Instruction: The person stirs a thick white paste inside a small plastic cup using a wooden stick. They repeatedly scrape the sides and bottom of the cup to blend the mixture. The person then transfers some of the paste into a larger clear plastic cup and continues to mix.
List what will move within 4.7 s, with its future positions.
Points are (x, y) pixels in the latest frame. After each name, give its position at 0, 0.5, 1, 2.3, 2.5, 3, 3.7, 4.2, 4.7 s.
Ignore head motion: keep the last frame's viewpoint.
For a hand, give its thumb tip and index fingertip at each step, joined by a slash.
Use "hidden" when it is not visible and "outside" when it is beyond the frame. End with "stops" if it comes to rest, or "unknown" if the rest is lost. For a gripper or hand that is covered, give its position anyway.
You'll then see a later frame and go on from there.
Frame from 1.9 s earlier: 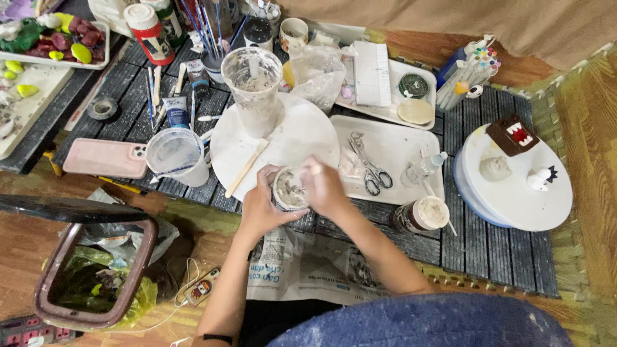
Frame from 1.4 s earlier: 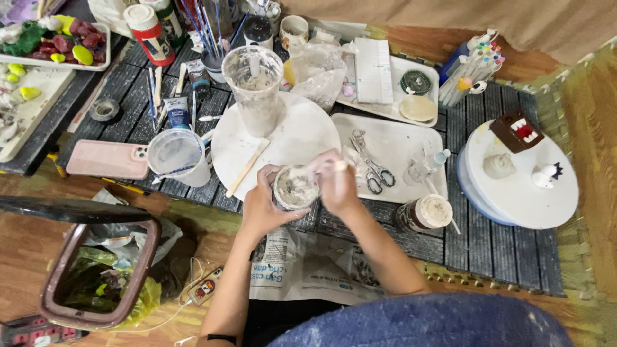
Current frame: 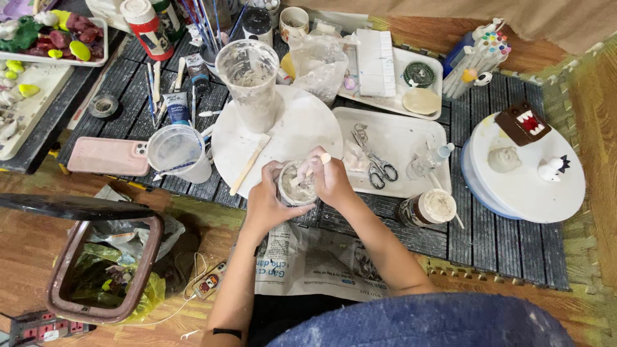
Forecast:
small plastic cup of paste: (298, 184) (300, 184) (300, 184) (298, 183) (302, 182) (297, 183) (300, 168) (313, 142) (311, 144)
short wooden stick: (318, 165) (326, 159) (318, 175) (327, 178) (332, 177) (340, 174) (330, 151) (334, 138) (331, 135)
left hand: (312, 206)/(279, 163) (315, 206)/(281, 163) (313, 207)/(278, 164) (313, 204)/(278, 164) (317, 203)/(280, 164) (312, 205)/(274, 159) (316, 188)/(277, 149) (325, 162)/(289, 126) (272, 131)/(226, 101)
right hand: (311, 157)/(308, 164) (324, 147)/(321, 156) (337, 172)/(333, 174) (336, 157)/(332, 172) (348, 152)/(338, 169) (354, 154)/(345, 169) (338, 131)/(331, 142) (331, 132)/(327, 127) (335, 181)/(325, 191)

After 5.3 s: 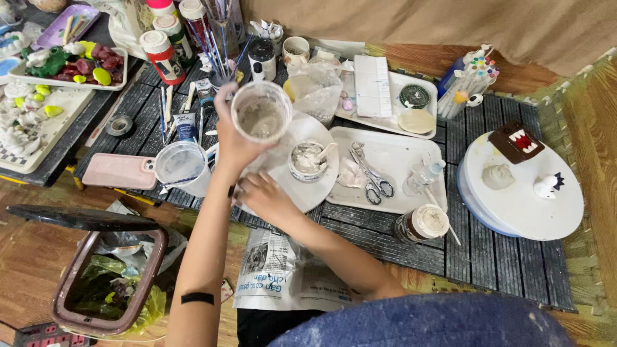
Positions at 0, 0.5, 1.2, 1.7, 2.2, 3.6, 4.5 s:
large clear plastic cup: (260, 114) (267, 196) (295, 197) (306, 198) (297, 194) (304, 195) (309, 198)
long wooden stick: hidden (328, 221) (310, 204) (301, 190) (304, 182) (291, 199) (318, 194)
left hand: (282, 135)/(234, 87) (290, 215)/(245, 186) (310, 216)/(266, 164) (311, 204)/(297, 170) (306, 204)/(276, 163) (302, 197)/(288, 167) (304, 200)/(297, 170)
right hand: (247, 199)/(240, 193) (345, 229)/(347, 225) (345, 226)/(341, 222) (322, 213)/(307, 199) (334, 207)/(321, 198) (298, 207)/(295, 196) (321, 200)/(311, 189)

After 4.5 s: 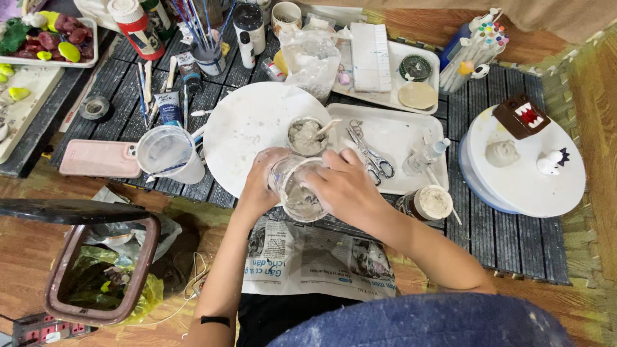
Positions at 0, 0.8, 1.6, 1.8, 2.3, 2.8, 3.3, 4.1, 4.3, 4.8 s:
large clear plastic cup: (300, 186) (305, 190) (311, 177) (311, 176) (300, 184) (298, 187) (289, 178) (293, 172) (293, 167) (301, 194)
long wooden stick: (307, 186) (308, 192) (352, 170) (349, 169) (355, 181) (357, 182) (313, 194) (323, 200) (341, 176) (339, 200)
left hand: (297, 185)/(288, 154) (296, 189)/(287, 153) (301, 187)/(282, 150) (299, 187)/(282, 150) (297, 184)/(282, 150) (295, 185)/(282, 149) (293, 185)/(277, 148) (296, 181)/(276, 147) (296, 182)/(275, 145) (295, 191)/(286, 157)
right hand: (313, 186)/(303, 175) (308, 192)/(306, 186) (381, 155)/(366, 161) (393, 157)/(377, 163) (419, 178)/(400, 184) (424, 180)/(405, 186) (343, 225)/(335, 223) (355, 228)/(350, 238) (393, 194)/(371, 197) (386, 216)/(373, 212)

